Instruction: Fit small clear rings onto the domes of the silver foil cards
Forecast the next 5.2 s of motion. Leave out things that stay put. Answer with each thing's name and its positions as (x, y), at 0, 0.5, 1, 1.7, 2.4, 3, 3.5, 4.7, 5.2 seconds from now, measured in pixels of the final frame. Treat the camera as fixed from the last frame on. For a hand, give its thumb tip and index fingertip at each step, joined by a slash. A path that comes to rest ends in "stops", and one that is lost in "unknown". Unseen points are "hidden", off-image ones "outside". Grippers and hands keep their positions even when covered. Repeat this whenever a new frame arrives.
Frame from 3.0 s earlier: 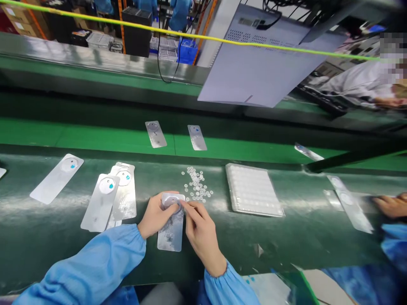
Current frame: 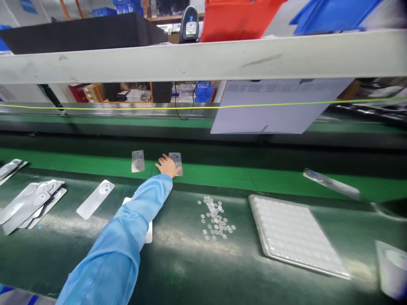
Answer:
silver foil card: (176, 164) (173, 160) (176, 184) (184, 240) (183, 258) stops

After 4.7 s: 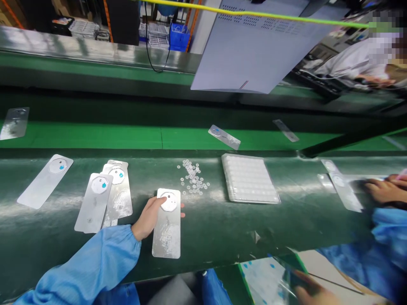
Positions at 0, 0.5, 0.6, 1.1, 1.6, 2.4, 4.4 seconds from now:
silver foil card: (167, 224) (166, 223) (166, 222) (168, 220) (170, 235) (171, 230) (114, 126)
small clear ring: hidden (191, 201) (193, 214) (189, 216) (185, 219) (180, 217) hidden
left hand: (170, 196)/(176, 198) (170, 196)/(177, 199) (169, 196)/(175, 198) (168, 195)/(170, 187) (186, 224)/(190, 214) (188, 227)/(186, 207) (158, 121)/(150, 112)
right hand: (290, 263)/(295, 268) (195, 207)/(186, 201) (194, 229)/(189, 215) (191, 272)/(186, 270) (181, 215)/(185, 228) (181, 215)/(182, 224) (209, 212)/(192, 219)

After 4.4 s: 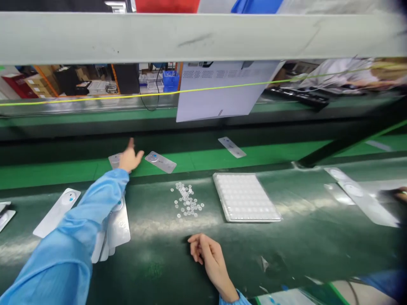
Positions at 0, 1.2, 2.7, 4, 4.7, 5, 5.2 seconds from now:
silver foil card: (117, 160) (50, 178) stops
silver foil card: (160, 162) (157, 244) (159, 246) (160, 246) (155, 252) stops
left hand: (152, 153)/(145, 145) (166, 223)/(162, 205) (168, 226)/(163, 206) (166, 224)/(160, 204) (177, 240)/(180, 233) (177, 239)/(181, 237) (178, 242)/(181, 232)
right hand: (201, 235)/(188, 244) (192, 241)/(183, 234) (309, 301)/(308, 294) outside/(184, 304) (178, 238)/(176, 242) (178, 237)/(176, 243) (177, 237)/(179, 245)

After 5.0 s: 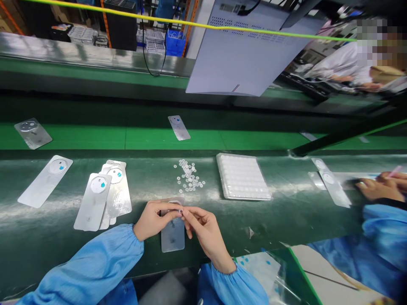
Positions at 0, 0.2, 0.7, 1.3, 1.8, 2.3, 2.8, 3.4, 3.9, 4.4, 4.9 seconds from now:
silver foil card: (172, 227) (172, 227) (171, 226) (170, 225) (169, 224) (168, 224) (165, 219) (173, 112) stops
silver foil card: (179, 127) (179, 127) (179, 127) (179, 127) (179, 127) (179, 127) (179, 127) (172, 150) (165, 172) (167, 218) (166, 223)
left hand: (181, 212)/(184, 210) (182, 214)/(184, 206) (182, 217)/(184, 201) (179, 211)/(181, 195) (178, 212)/(182, 196) (178, 212)/(180, 196) (173, 202)/(165, 188) unknown
right hand: (183, 211)/(179, 215) (183, 211)/(181, 217) (180, 209)/(179, 215) (182, 210)/(180, 215) (178, 207)/(177, 212) (177, 207)/(178, 214) (189, 207)/(177, 216) (187, 214)/(174, 220) (184, 206)/(174, 203) (175, 213)/(171, 219) (175, 205)/(167, 198)

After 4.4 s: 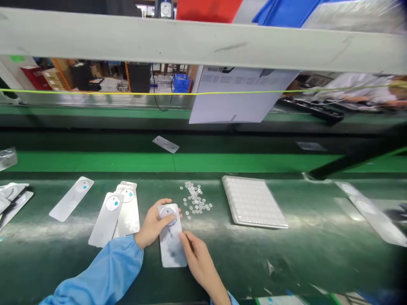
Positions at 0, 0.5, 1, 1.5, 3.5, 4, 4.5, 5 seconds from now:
silver foil card: (172, 236) (166, 234) (167, 233) (173, 227) (169, 232) (169, 233) (173, 229) (173, 242)
left hand: (177, 214)/(171, 202) (179, 222)/(175, 201) (177, 221)/(174, 202) (181, 223)/(172, 200) (176, 222)/(171, 201) (173, 221)/(169, 201) (174, 218)/(167, 197) (187, 236)/(190, 229)
right hand: (182, 234)/(178, 241) (182, 226)/(174, 219) (181, 219)/(179, 223) (288, 289)/(292, 284) unknown

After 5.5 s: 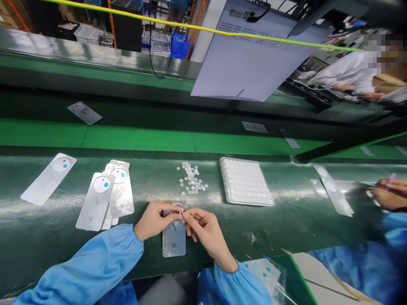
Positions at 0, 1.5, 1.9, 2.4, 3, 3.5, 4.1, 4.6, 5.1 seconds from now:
silver foil card: (174, 231) (168, 197) (122, 121) stops
silver foil card: (95, 201) (95, 201) (96, 205) (113, 201) (154, 207) (158, 215) stops
left hand: (183, 215)/(185, 212) (172, 173)/(159, 160) (123, 174)/(116, 153) (126, 177)/(123, 171) (166, 189)/(164, 180) (169, 199)/(170, 188) (168, 199)/(172, 190) (165, 195)/(170, 186) (166, 192)/(168, 183)
right hand: (183, 214)/(181, 220) (199, 211)/(187, 215) (193, 214)/(182, 218) (137, 209)/(140, 206) (170, 208)/(166, 216) (176, 204)/(167, 198) (171, 202)/(163, 200) (211, 208)/(207, 208) (289, 269)/(294, 275)

